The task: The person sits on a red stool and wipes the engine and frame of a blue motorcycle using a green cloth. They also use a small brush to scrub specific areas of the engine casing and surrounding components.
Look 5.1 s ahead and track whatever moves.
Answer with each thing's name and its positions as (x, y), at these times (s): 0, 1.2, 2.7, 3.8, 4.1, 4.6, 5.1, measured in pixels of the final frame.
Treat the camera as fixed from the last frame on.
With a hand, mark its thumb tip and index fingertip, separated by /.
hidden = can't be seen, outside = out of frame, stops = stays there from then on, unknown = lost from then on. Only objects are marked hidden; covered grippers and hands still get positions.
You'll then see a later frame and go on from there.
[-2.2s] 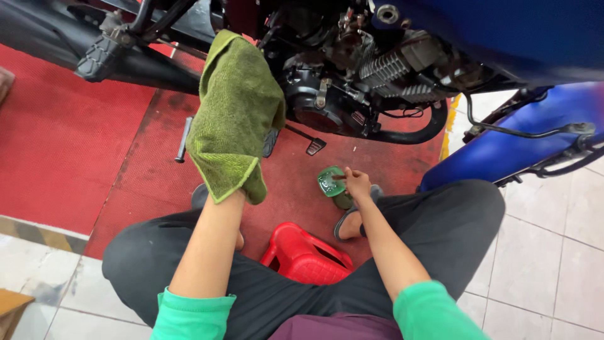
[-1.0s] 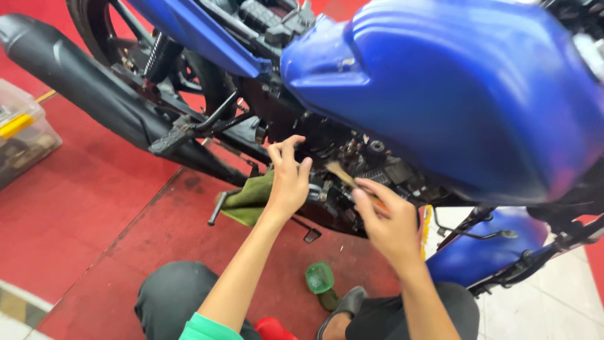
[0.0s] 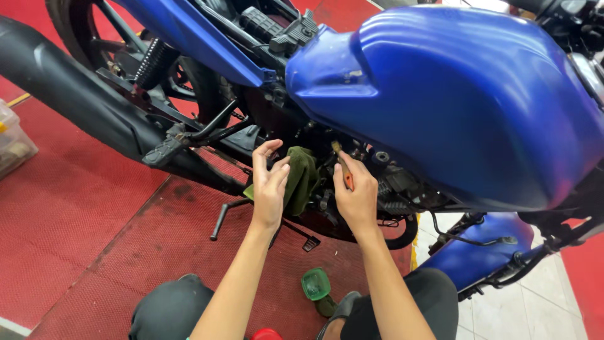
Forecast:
green cloth: (296, 179) (296, 180) (253, 177) (253, 177) (254, 175) (258, 170) (252, 169)
small orange-handled brush: (343, 166) (342, 168) (282, 180) (296, 175) (281, 237) (315, 185) (290, 188)
left hand: (287, 167)/(277, 141) (280, 178)/(270, 150) (235, 172)/(223, 144) (236, 175)/(222, 145) (240, 175)/(226, 144) (248, 169)/(236, 140) (252, 168)/(239, 139)
right hand: (341, 163)/(345, 151) (334, 165)/(338, 154) (283, 181)/(287, 170) (289, 185)/(293, 170) (273, 230)/(274, 219) (302, 184)/(305, 182) (285, 189)/(288, 186)

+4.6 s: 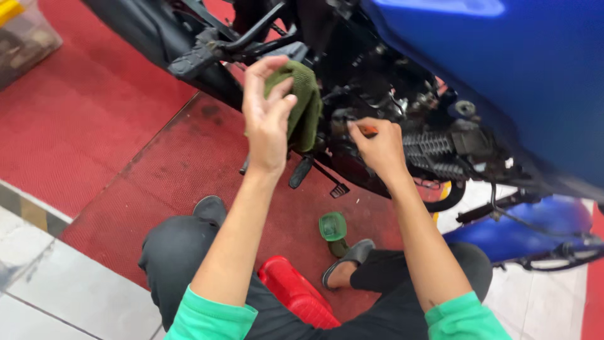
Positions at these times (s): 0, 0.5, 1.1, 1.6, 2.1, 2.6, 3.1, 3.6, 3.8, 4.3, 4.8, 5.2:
green cloth: (302, 102) (296, 100) (291, 97) (311, 96) (318, 166) (323, 201) (316, 192) (317, 245) (318, 248) (316, 192) (328, 167) (323, 152)
small orange-handled brush: (361, 129) (328, 128) hidden hidden (349, 207) (351, 196) (312, 210) (369, 209) (379, 195) (398, 165) (424, 218) (435, 219)
left hand: (291, 99)/(281, 58) (296, 98)/(285, 57) (296, 96)/(285, 57) (295, 100)/(285, 60) (311, 144)/(312, 112) (315, 214)/(309, 200) (333, 195)/(330, 191) (312, 174)/(302, 164) (331, 175)/(329, 177) (329, 170)/(328, 187) (342, 120)/(332, 138) (340, 121)/(332, 141)
right hand: (346, 126)/(348, 124) (322, 127)/(326, 124) (318, 125)/(314, 111) (354, 106)/(347, 97) (360, 160)/(349, 171) (343, 193)/(336, 189) (318, 210)/(314, 194) (356, 202)/(352, 201) (364, 188)/(359, 193) (384, 160)/(379, 165) (413, 207)/(404, 208) (423, 210)/(415, 212)

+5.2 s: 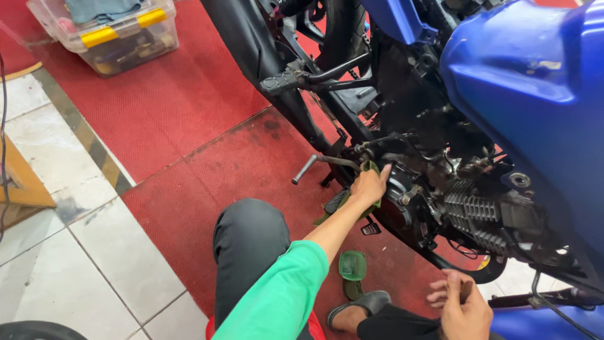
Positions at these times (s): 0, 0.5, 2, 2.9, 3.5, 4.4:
green cloth: (363, 189) (357, 200) (352, 210) (354, 208) (353, 217) (355, 190)
small orange-handled brush: (464, 288) (457, 309) (429, 211) (365, 168) (401, 210) (489, 314)
left hand: (388, 165)/(375, 181) (374, 194)/(369, 207) (379, 206)/(384, 196) (356, 197)/(352, 191) (363, 205)/(364, 213) (382, 188)/(376, 178)
right hand: (453, 274)/(444, 274) (448, 292)/(437, 290) (430, 212)/(433, 213) (364, 172)/(367, 174) (399, 163)/(402, 164) (495, 307)/(485, 311)

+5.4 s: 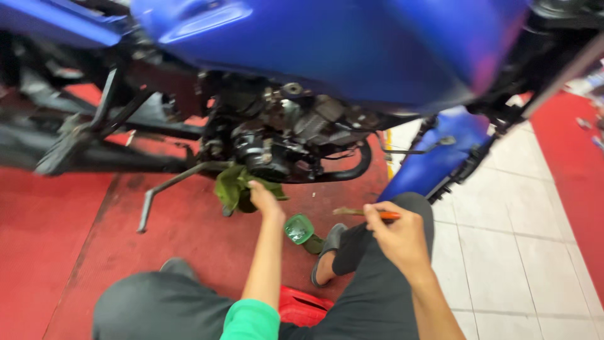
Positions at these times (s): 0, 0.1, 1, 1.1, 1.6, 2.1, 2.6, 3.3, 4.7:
green cloth: (240, 188) (238, 189) (240, 190) (241, 189) (239, 189) (237, 181) (233, 176) (233, 181) (254, 183)
small orange-handled brush: (368, 213) (367, 216) (369, 216) (370, 216) (376, 220) (371, 216) (372, 218) (357, 212) (352, 206)
left hand: (249, 176)/(259, 170) (244, 173)/(257, 166) (246, 174)/(257, 178) (251, 172)/(261, 177) (251, 166)/(259, 171) (260, 169)/(259, 172) (255, 162)/(249, 156) (250, 164)/(259, 145) (246, 171)/(254, 155)
right hand: (369, 207)/(368, 211) (367, 210)/(367, 213) (369, 213)/(370, 213) (368, 212)/(368, 212) (374, 215)/(373, 215) (370, 214)/(370, 212) (369, 215)/(369, 213) (356, 209)/(356, 207) (348, 207)/(345, 200)

